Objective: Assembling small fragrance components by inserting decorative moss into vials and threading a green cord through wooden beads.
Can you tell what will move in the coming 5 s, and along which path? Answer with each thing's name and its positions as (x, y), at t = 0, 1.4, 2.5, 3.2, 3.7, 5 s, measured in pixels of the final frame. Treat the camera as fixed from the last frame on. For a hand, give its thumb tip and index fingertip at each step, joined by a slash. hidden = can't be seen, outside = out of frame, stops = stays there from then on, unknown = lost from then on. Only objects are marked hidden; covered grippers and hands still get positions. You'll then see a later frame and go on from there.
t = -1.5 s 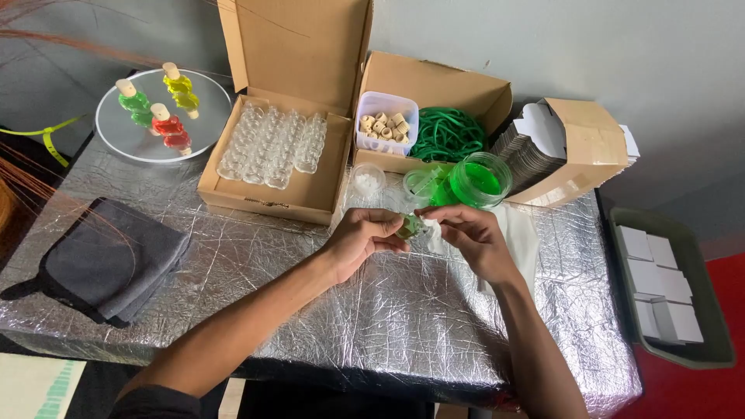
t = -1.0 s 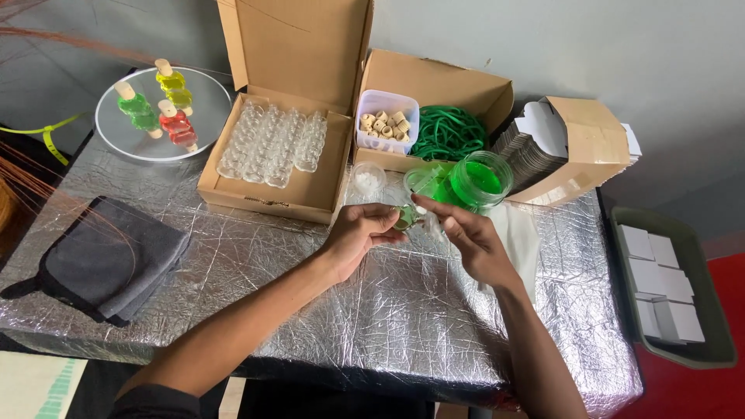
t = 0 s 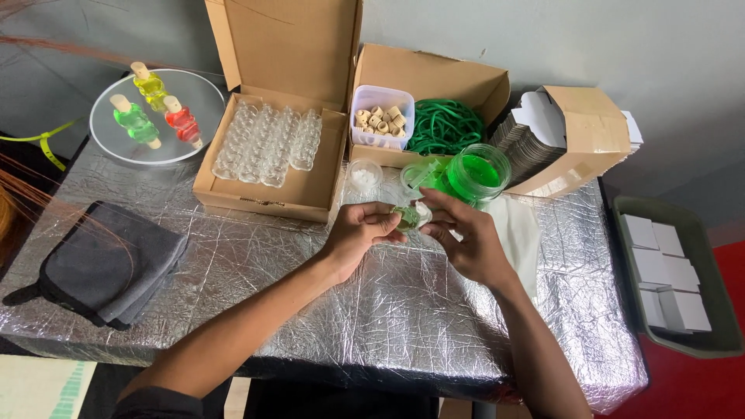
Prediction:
small glass vial of green liquid: (406, 218) (402, 216) (417, 222) (409, 220) (411, 239) (398, 216)
small crumpled white tissue: (423, 213) (415, 218) (430, 218) (421, 219) (419, 228) (416, 214)
left hand: (401, 215)/(405, 213) (404, 220)/(401, 214) (397, 233)/(413, 218) (407, 229)/(404, 231) (409, 254)/(413, 229) (415, 236)/(403, 193)
right hand: (425, 229)/(422, 186) (417, 220)/(409, 218) (420, 224)/(420, 205) (418, 222)/(418, 206) (417, 226)/(413, 217) (408, 224)/(408, 206)

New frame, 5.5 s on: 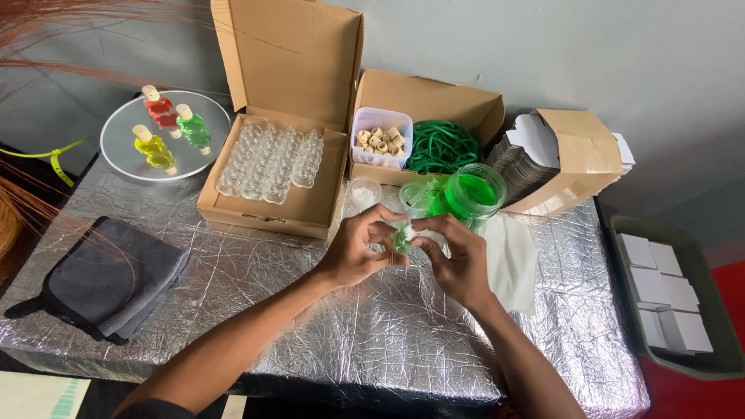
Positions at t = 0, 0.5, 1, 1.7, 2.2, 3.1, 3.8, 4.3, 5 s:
small crumpled white tissue: (414, 233) (410, 243) (411, 242) (416, 257) (425, 246) (443, 225) (416, 250) (424, 242) (413, 251)
left hand: (415, 265)/(408, 224) (408, 261)/(403, 219) (406, 262)/(404, 220) (409, 259)/(396, 214) (406, 247)/(402, 204) (395, 244)/(391, 212) (397, 249)/(388, 230) (397, 255)/(393, 236) (399, 256)/(392, 235)
right hand: (413, 238)/(412, 228) (407, 252)/(403, 255) (410, 244)/(407, 241) (409, 243)/(402, 239) (407, 237)/(395, 229) (427, 224)/(431, 217) (395, 245)/(398, 248) (402, 237)/(404, 235) (397, 247)/(392, 248)

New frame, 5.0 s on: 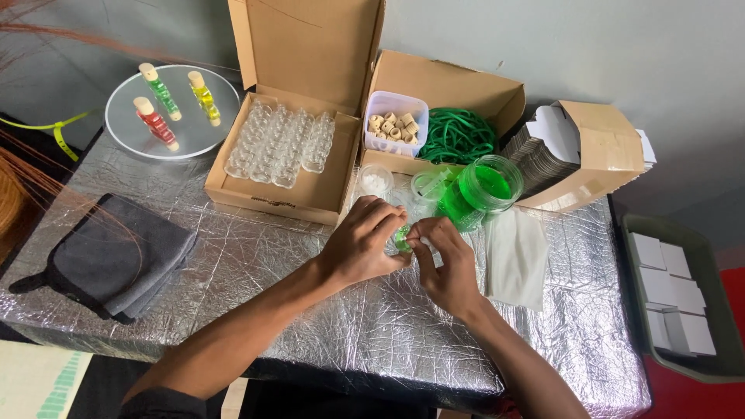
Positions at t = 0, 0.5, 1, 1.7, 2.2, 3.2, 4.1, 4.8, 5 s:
small glass vial of green liquid: (403, 237) (406, 238) (423, 245) (399, 217) (406, 226) (397, 225) (403, 234) stops
small crumpled white tissue: (428, 243) (437, 234) (446, 226) (418, 214) (425, 227) (409, 239) (420, 225) (400, 253) (413, 253)
left hand: (412, 247)/(406, 225) (418, 251)/(407, 227) (426, 261)/(421, 231) (405, 229)/(404, 199) (409, 241)/(411, 207) (401, 241)/(395, 209) (408, 250)/(400, 216) (393, 263)/(394, 222) (399, 260)/(398, 221)
right hand: (412, 238)/(407, 239) (418, 243)/(409, 248) (433, 220)/(431, 219) (428, 233)/(411, 211) (421, 236)/(417, 214) (408, 239)/(405, 241) (417, 236)/(421, 224) (401, 254)/(397, 258) (412, 253)/(410, 258)

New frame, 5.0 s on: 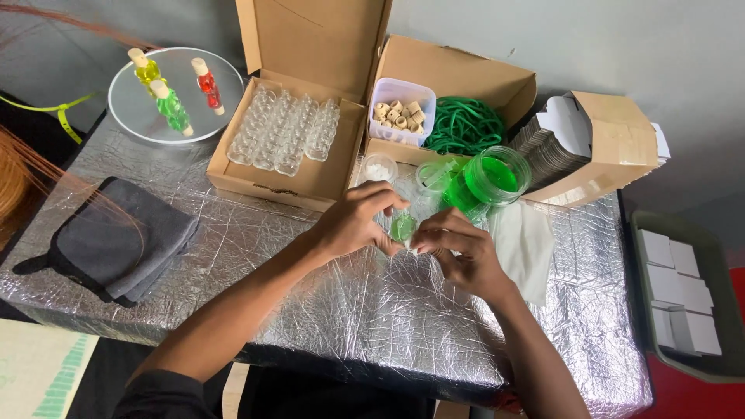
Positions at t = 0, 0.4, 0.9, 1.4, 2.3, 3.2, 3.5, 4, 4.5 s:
small glass vial of green liquid: (403, 226) (413, 233) (416, 218) (401, 214) (408, 224) (406, 223) (407, 232) (408, 233) (409, 225)
small crumpled white tissue: (414, 246) (430, 228) (440, 217) (435, 222) (425, 233) (413, 237) (424, 230) (425, 228) (427, 236)
left hand: (401, 252)/(401, 213) (413, 261)/(420, 211) (415, 232)/(426, 200) (406, 219)/(407, 194) (415, 248)/(414, 211) (412, 246)/(420, 210) (416, 250)/(425, 219) (416, 251)/(424, 222) (416, 247)/(425, 211)
right hand: (414, 245)/(411, 250) (435, 218)/(429, 216) (425, 227)/(421, 210) (416, 233)/(403, 216) (420, 231)/(419, 222) (410, 239)/(407, 233) (416, 230)/(416, 223) (419, 228)/(419, 222) (419, 237)/(418, 232)

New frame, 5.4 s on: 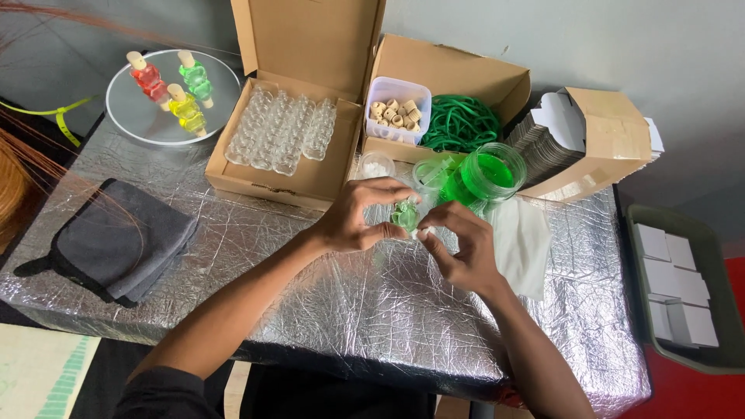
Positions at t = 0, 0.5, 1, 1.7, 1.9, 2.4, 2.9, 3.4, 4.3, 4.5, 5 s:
small glass vial of green liquid: (404, 215) (407, 220) (405, 218) (403, 214) (406, 218) (408, 224) (406, 217) (405, 216) (401, 220) (399, 230) (406, 230)
small crumpled white tissue: (421, 232) (431, 224) (422, 225) (414, 233) (437, 216) (423, 225) (415, 237) (420, 226) (430, 215) (411, 228) (418, 221)
left hand: (410, 236)/(419, 196) (414, 244)/(428, 199) (412, 242)/(419, 199) (412, 238)/(418, 194) (413, 245)/(422, 197) (414, 249)/(419, 208) (414, 240)/(418, 199) (409, 234)/(415, 198) (401, 230)/(414, 204) (398, 233)/(412, 211) (402, 239)/(414, 214)
right hand: (418, 232)/(418, 229) (431, 222)/(428, 220) (417, 224)/(416, 220) (419, 233)/(412, 233) (435, 214)/(433, 213) (422, 226)/(420, 221) (413, 236)/(413, 237) (417, 225)/(417, 223) (431, 215)/(429, 213) (410, 226)/(408, 223) (419, 228)/(422, 221)

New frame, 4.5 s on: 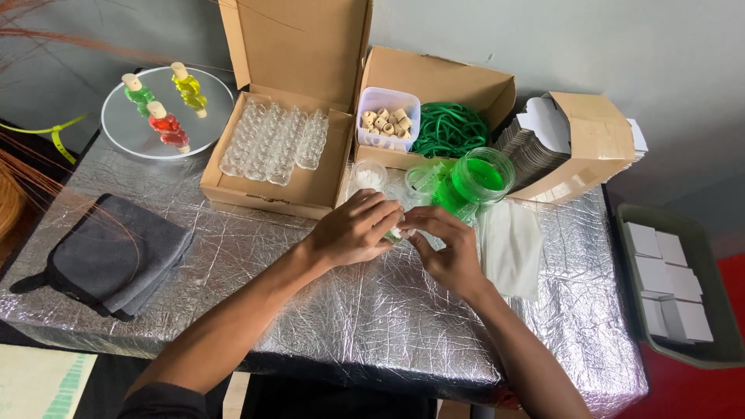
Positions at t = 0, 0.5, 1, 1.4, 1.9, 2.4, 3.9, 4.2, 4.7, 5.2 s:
small glass vial of green liquid: (391, 235) (398, 234) (402, 235) (404, 239) (403, 231) (395, 226) (407, 223) (402, 213) (400, 215) (386, 232)
small crumpled white tissue: (402, 233) (409, 226) (416, 224) (420, 228) (410, 244) (404, 221) (417, 226) (419, 234) (411, 217) hidden
left hand: (391, 239)/(403, 216) (395, 244)/(405, 219) (407, 253)/(410, 219) (411, 264)/(414, 220) (410, 252)/(408, 207) (406, 244)/(393, 214) (414, 239)/(415, 231) (414, 233)/(417, 215) (417, 235)/(412, 206) (401, 257)/(400, 241)
right hand: (401, 230)/(398, 228) (410, 233)/(413, 226) (412, 229)/(410, 225) (411, 230)/(406, 229) (410, 235)/(400, 230) (408, 224)/(401, 220) (402, 239)/(416, 225) (413, 233)/(415, 231) (418, 223)/(407, 208) (416, 241)/(391, 234)

